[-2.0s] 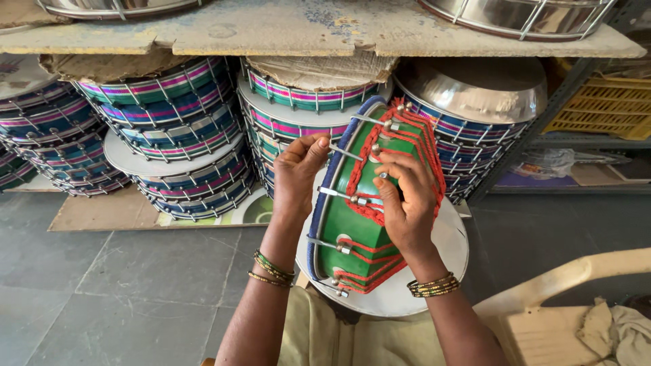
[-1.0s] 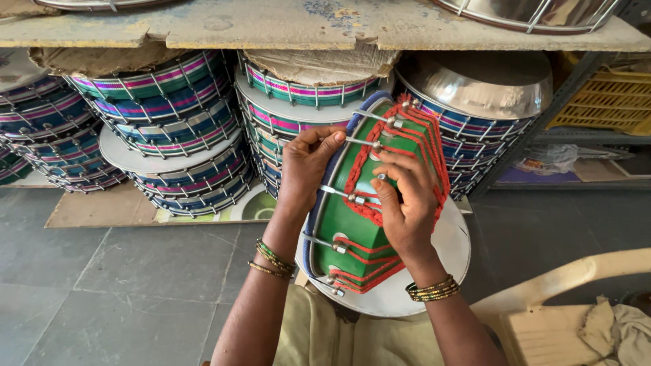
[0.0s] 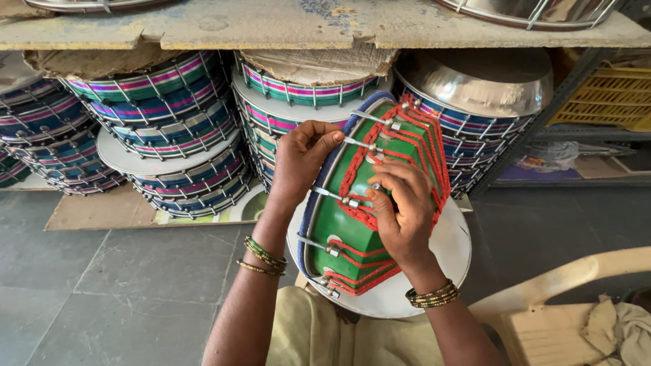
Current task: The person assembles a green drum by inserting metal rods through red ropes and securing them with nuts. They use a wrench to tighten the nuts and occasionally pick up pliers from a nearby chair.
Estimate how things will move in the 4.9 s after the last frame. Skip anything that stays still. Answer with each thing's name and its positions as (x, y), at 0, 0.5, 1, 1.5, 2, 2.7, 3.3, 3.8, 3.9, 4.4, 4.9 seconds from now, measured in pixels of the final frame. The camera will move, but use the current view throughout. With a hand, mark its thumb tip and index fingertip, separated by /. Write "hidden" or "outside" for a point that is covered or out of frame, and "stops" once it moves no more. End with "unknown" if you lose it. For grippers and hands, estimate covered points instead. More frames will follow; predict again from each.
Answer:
green drum with red ropes: (370, 194) (374, 193) (381, 197) (393, 199) (397, 199) (408, 203) (415, 206) (412, 201) (410, 201) (409, 196) (405, 194)
hooked metal rod: (358, 143) (363, 141) (369, 141) (380, 142) (385, 144) (399, 149) (409, 150) (406, 147) (405, 145) (403, 142) (399, 141)
small metal nut: (376, 187) (388, 180) (410, 163) (432, 162) (421, 149) (432, 156) (439, 162) (437, 156) (436, 155) (433, 151) (430, 150)
left hand: (339, 134)/(339, 133) (342, 133)/(345, 136) (362, 150)/(352, 133) (366, 156)/(357, 124) (371, 160)/(361, 127) (385, 164)/(374, 132) (393, 165)/(382, 131) (391, 163)/(380, 130) (391, 162)/(380, 130) (390, 160)/(379, 129) (385, 158)/(374, 128)
right hand: (369, 187)/(372, 180) (381, 180)/(385, 173) (402, 163)/(404, 155) (426, 166)/(427, 150) (421, 154)/(425, 140) (430, 157)/(435, 151) (445, 167)/(444, 154) (439, 159)/(439, 150) (436, 160)/(435, 149) (430, 154)/(435, 149) (424, 157)/(430, 142)

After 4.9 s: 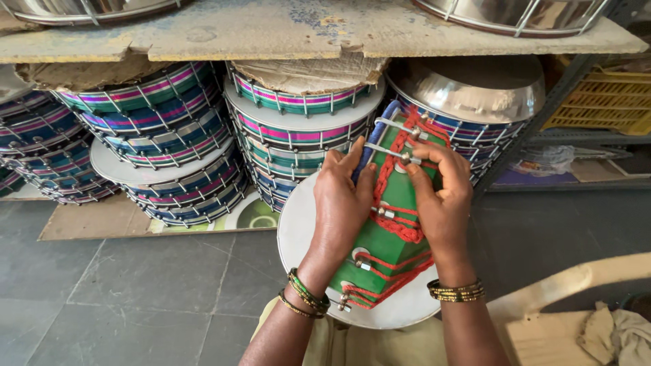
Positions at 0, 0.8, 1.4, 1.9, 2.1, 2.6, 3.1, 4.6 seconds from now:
hooked metal rod: (384, 150) (374, 149) (380, 153) (381, 156) (382, 156) (386, 161) (388, 161) (383, 165)
left hand: (371, 168)/(360, 138) (361, 165)/(349, 136) (373, 179)/(353, 145) (376, 185)/(356, 149) (375, 185)/(357, 148) (380, 189)/(363, 152) (379, 189)/(363, 153) (373, 192)/(357, 156)
right hand: (409, 167)/(415, 152) (399, 159)/(406, 149) (412, 153)/(407, 148) (412, 157)/(410, 152) (411, 161)/(411, 156) (413, 168)/(418, 160) (412, 173)/(419, 159) (415, 163)/(413, 163)

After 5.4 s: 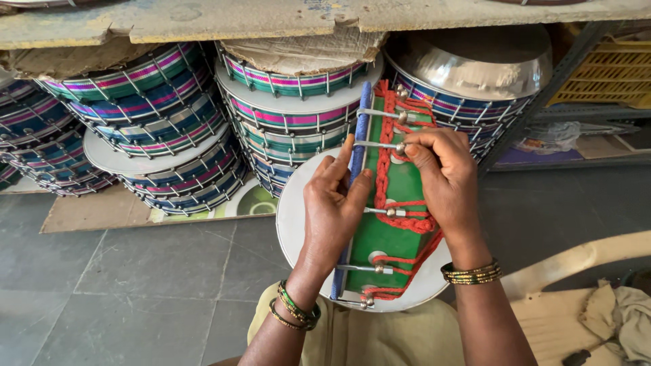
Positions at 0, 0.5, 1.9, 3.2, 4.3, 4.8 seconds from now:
green drum with red ropes: (391, 193) (394, 195) (400, 200) (375, 229) (386, 240) (387, 235)
hooked metal rod: (376, 144) (381, 146) (387, 151) (347, 190) (334, 297) (344, 284)
small metal nut: (408, 147) (413, 150) (419, 154) (367, 192) (351, 305) (361, 287)
left hand: (366, 174)/(350, 137) (371, 175)/(355, 138) (375, 181)/(361, 141) (339, 162)/(331, 162) (341, 232)/(322, 174) (346, 221)/(326, 166)
right hand: (409, 145)/(409, 143) (416, 145)/(412, 142) (417, 156)/(420, 149) (461, 219)/(447, 213) (402, 208)/(384, 207) (409, 219)/(393, 219)

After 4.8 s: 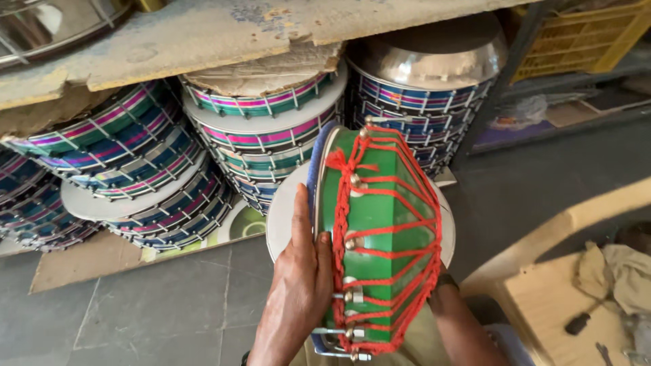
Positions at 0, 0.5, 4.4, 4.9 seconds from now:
green drum with red ropes: (374, 240) (380, 224) hidden hidden
hooked metal rod: (340, 296) (352, 258) hidden hidden
small metal nut: (357, 297) (367, 258) hidden hidden
left hand: (323, 236)/(295, 185) (343, 201)/(327, 152) unknown
right hand: (397, 219)/(383, 221) (500, 215)/(492, 212) outside outside

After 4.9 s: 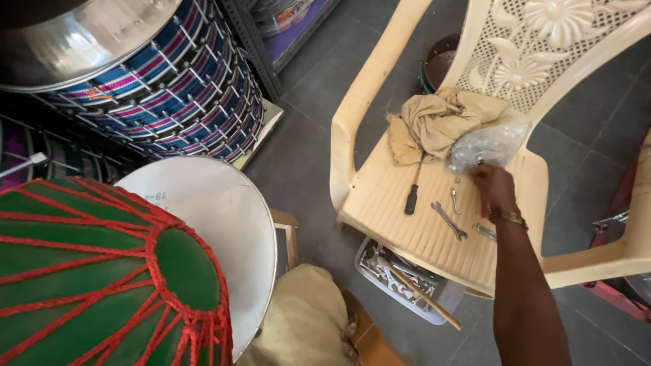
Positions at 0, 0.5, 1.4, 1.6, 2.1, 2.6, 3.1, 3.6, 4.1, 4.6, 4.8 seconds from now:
green drum with red ropes: hidden (88, 297) outside outside outside outside outside outside outside outside outside
clear plastic bag of nuts: (488, 146) (471, 147) stops
hooked metal rod: (485, 233) (485, 233) (409, 210) (382, 201) hidden hidden outside outside outside outside outside
right hand: (474, 178)/(472, 174) (476, 212)/(473, 207) (450, 181)/(450, 161) (399, 197)/(391, 165) outside outside outside outside outside outside outside

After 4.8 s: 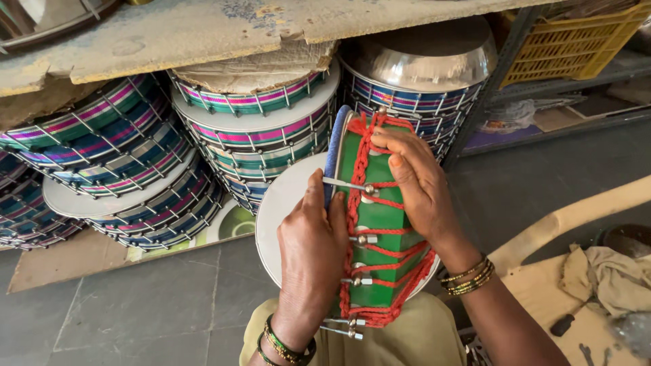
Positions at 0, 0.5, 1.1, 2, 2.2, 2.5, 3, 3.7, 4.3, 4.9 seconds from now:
green drum with red ropes: (378, 218) (386, 221) (390, 224) (389, 217) (384, 217) (386, 217) (394, 189) (411, 211) (393, 223) (388, 213)
hooked metal rod: (355, 239) (362, 235) (363, 237) (366, 240) (353, 243) (352, 240) (369, 230) (383, 238) (363, 240) hidden
small metal nut: (371, 240) (377, 236) (384, 238) (384, 239) (385, 241) (387, 237) (402, 223) (416, 232) (397, 242) (376, 232)
hooked metal rod: (346, 184) (353, 182) (365, 186) (357, 188) (361, 189) (369, 188) (381, 181) (401, 183) (385, 190) (364, 181)
left hand: (338, 196)/(318, 169) (345, 193)/(328, 173) (346, 186)/(341, 188) (350, 204)/(326, 172) (335, 173)/(312, 138) (379, 131)/(397, 93) (394, 173)/(416, 102) (420, 155)/(411, 109) (359, 126)/(344, 100) (414, 249)/(328, 155)
right hand: (393, 156)/(376, 141) (401, 151)/(384, 140) (406, 177)/(402, 175) (391, 192)/(395, 186) (393, 193)/(397, 186) (394, 193)/(397, 185) (419, 183)/(420, 169) (436, 170)/(440, 149) (396, 200)/(398, 188) (403, 181)/(385, 169)

